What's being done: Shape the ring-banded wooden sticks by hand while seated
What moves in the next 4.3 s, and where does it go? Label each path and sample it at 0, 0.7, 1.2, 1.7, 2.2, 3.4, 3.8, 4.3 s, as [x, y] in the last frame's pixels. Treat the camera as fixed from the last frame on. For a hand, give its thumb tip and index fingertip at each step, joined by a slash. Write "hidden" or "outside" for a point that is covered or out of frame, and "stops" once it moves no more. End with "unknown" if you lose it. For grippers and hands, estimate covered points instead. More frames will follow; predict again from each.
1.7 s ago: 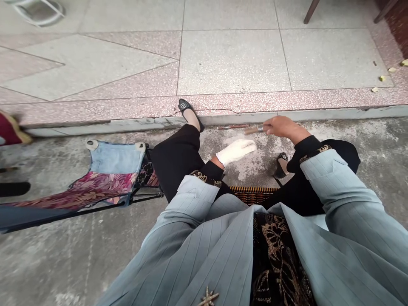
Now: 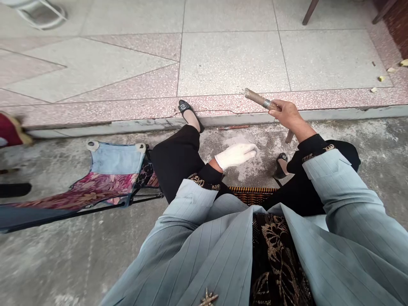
bent wooden stick with metal ring band: [267, 104] [275, 138] [257, 112] [242, 94] [253, 143] [244, 131] [250, 113] [252, 130]
left hand: [256, 153]/[256, 157] [249, 155]/[250, 158] [233, 140]/[236, 143] [233, 116]/[233, 126] [240, 127]/[238, 134] [237, 135]/[236, 138] [240, 132]/[244, 140] [238, 139]/[241, 144]
right hand: [269, 112]/[269, 107] [275, 157]/[270, 144] [260, 120]/[258, 114] [246, 104]/[241, 101] [262, 144]/[254, 145] [248, 138]/[238, 130] [250, 120]/[245, 108] [256, 134]/[251, 128]

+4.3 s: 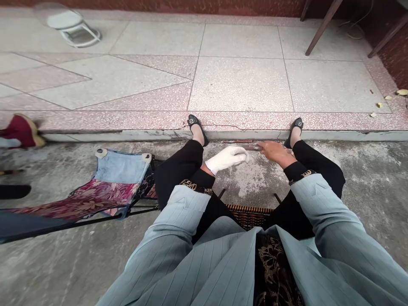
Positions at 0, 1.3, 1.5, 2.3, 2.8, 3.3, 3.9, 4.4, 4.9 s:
bent wooden stick with metal ring band: [258, 148] [256, 141] [259, 133] [255, 161] [258, 168] [266, 151] [260, 151] [267, 156] [263, 139]
left hand: [246, 158]/[248, 162] [249, 155]/[249, 163] [248, 152]/[250, 161] [248, 157]/[248, 161] [247, 158]/[247, 161] [258, 169]/[257, 169] [258, 166]/[258, 173] [260, 172]/[258, 178] [257, 165]/[257, 173]
right hand: [261, 152]/[257, 146] [259, 147]/[250, 141] [261, 141]/[257, 137] [262, 166]/[253, 163] [265, 169]/[257, 168] [268, 155]/[267, 153] [267, 159]/[260, 155] [274, 158]/[267, 156] [268, 145]/[259, 137]

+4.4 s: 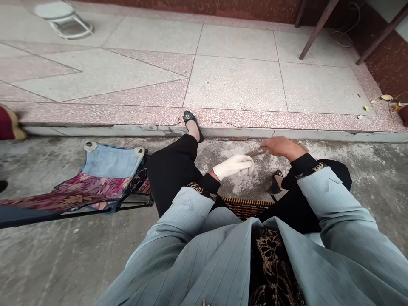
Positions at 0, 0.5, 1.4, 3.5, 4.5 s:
bent wooden stick with metal ring band: [261, 150] [256, 132] [255, 132] [256, 142] [253, 159]
right hand: [267, 153]/[261, 151] [260, 138]/[253, 131] [257, 138]/[252, 133] [261, 150]/[250, 143] [262, 164]/[253, 162]

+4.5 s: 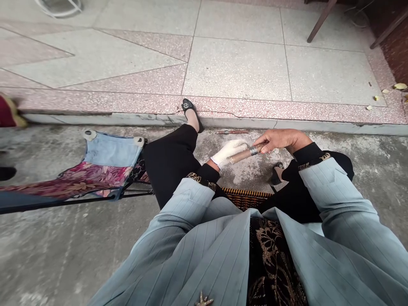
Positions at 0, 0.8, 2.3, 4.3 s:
bent wooden stick with metal ring band: [253, 150] [255, 126] [255, 137] [256, 127]
right hand: [262, 155]/[252, 153] [259, 133]/[254, 132] [261, 145]/[252, 142] [261, 142]/[253, 138]

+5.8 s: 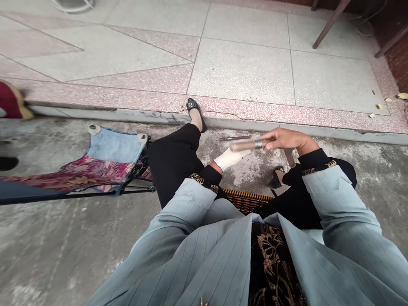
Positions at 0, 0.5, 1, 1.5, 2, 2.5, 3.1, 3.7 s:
bent wooden stick with metal ring band: [259, 144] [258, 163] [259, 147] [264, 162] [261, 136] [256, 138] [258, 140] [262, 138]
thin reddish-brown hand tool: [237, 138] [237, 138] [237, 138] [237, 138] [237, 138] [245, 144] [247, 146] [249, 147]
right hand: [266, 151]/[256, 148] [268, 164]/[261, 164] [266, 152]/[258, 149] [271, 164]/[269, 163] [265, 141]/[263, 139] [261, 145]/[253, 143] [264, 147]/[253, 140] [268, 144]/[265, 142]

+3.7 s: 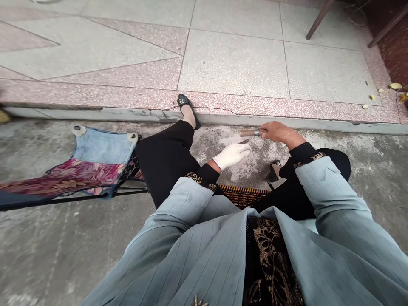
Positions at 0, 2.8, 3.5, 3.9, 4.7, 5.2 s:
bent wooden stick with metal ring band: [257, 133] [247, 132] [247, 122] [250, 128] [251, 130] [246, 146]
thin reddish-brown hand tool: [243, 142] hidden hidden hidden hidden [233, 144]
left hand: [250, 152]/[249, 155] [243, 146]/[243, 148] [242, 143]/[242, 150] [244, 149]/[244, 152] unknown
right hand: [262, 139]/[260, 137] [251, 136]/[248, 136] [250, 128]/[245, 124] [254, 133]/[251, 128] [250, 132]/[252, 133] [249, 151]/[243, 148]

